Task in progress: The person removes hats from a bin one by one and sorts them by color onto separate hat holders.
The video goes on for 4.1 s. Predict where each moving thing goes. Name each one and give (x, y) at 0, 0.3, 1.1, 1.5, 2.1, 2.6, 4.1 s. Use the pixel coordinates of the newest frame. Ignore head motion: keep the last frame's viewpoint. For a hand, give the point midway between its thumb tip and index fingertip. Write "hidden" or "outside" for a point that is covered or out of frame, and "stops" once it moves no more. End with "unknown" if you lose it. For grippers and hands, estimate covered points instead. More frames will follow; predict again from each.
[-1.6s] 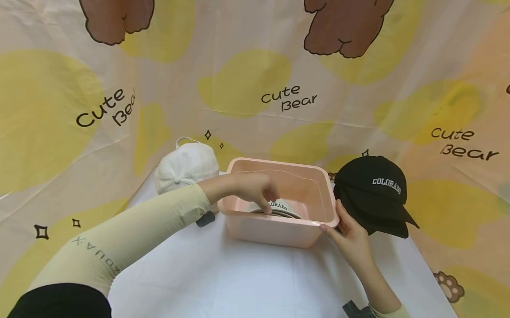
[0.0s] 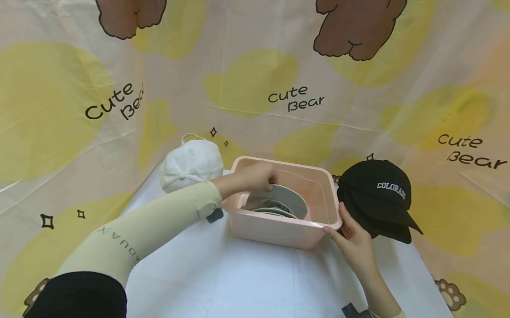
white Colorado baseball cap: (277, 200) (276, 191) (279, 166) (271, 141) (232, 109) (202, 106) (180, 166)
left hand: (268, 189) (269, 176) (261, 141) (241, 121) (194, 108) (171, 125) (152, 198)

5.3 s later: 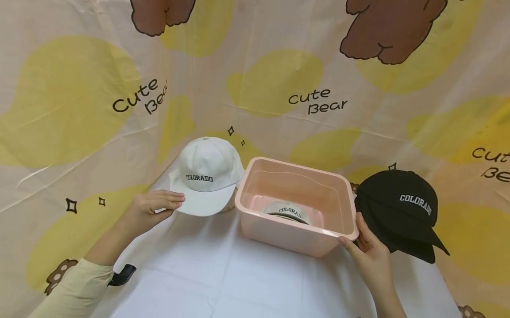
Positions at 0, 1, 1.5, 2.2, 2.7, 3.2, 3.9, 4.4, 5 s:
white Colorado baseball cap: (206, 175) (221, 169) stops
white Colorado baseball cap: (288, 213) (288, 213) (288, 213) (288, 213) (288, 213) (289, 214) (284, 199) (292, 178) (289, 164)
left hand: (174, 208) (188, 193) (246, 183) (281, 195) (285, 208) (282, 213) (279, 184) (278, 160) (268, 139)
right hand: (347, 226) (346, 226) (343, 221) (340, 218) stops

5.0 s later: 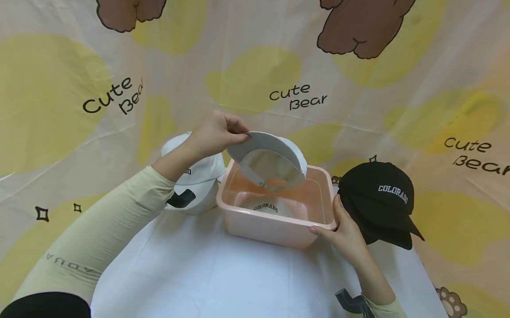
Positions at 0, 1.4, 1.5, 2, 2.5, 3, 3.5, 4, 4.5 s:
white Colorado baseball cap: (269, 161) (233, 107) (227, 108) (207, 115) (192, 128) (188, 141) (189, 152) (189, 159) (190, 165)
left hand: (247, 137) (187, 111) (182, 112) (165, 127) (153, 145) (151, 165) (152, 176) (151, 186) (151, 198)

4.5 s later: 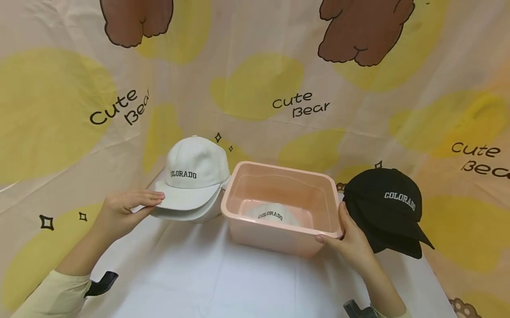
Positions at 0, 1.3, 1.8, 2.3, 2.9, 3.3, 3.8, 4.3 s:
white Colorado baseball cap: (192, 173) (205, 169) stops
left hand: (155, 207) (182, 195) (219, 190) (248, 189) (261, 196) (267, 206) (271, 219) (267, 221)

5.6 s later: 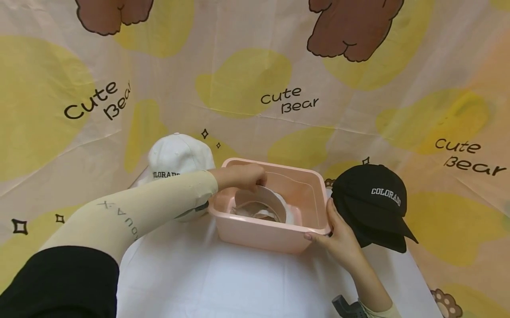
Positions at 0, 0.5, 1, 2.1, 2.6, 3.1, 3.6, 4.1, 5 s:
white Colorado baseball cap: (260, 203) (259, 197) (262, 191) (251, 135) (224, 118) (203, 108) (184, 117) (175, 133) (170, 160)
left hand: (254, 190) (254, 176) (253, 164) (211, 112) (180, 103) (156, 104) (133, 127) (128, 154) (128, 194)

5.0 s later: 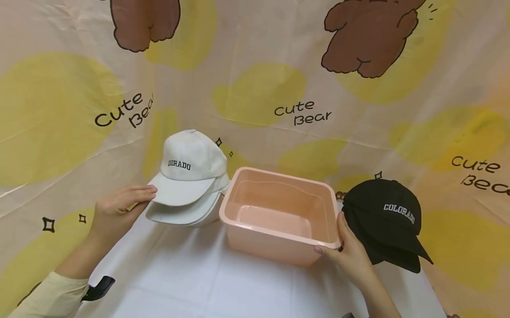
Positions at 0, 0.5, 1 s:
left hand: (149, 198) (152, 206) (153, 212)

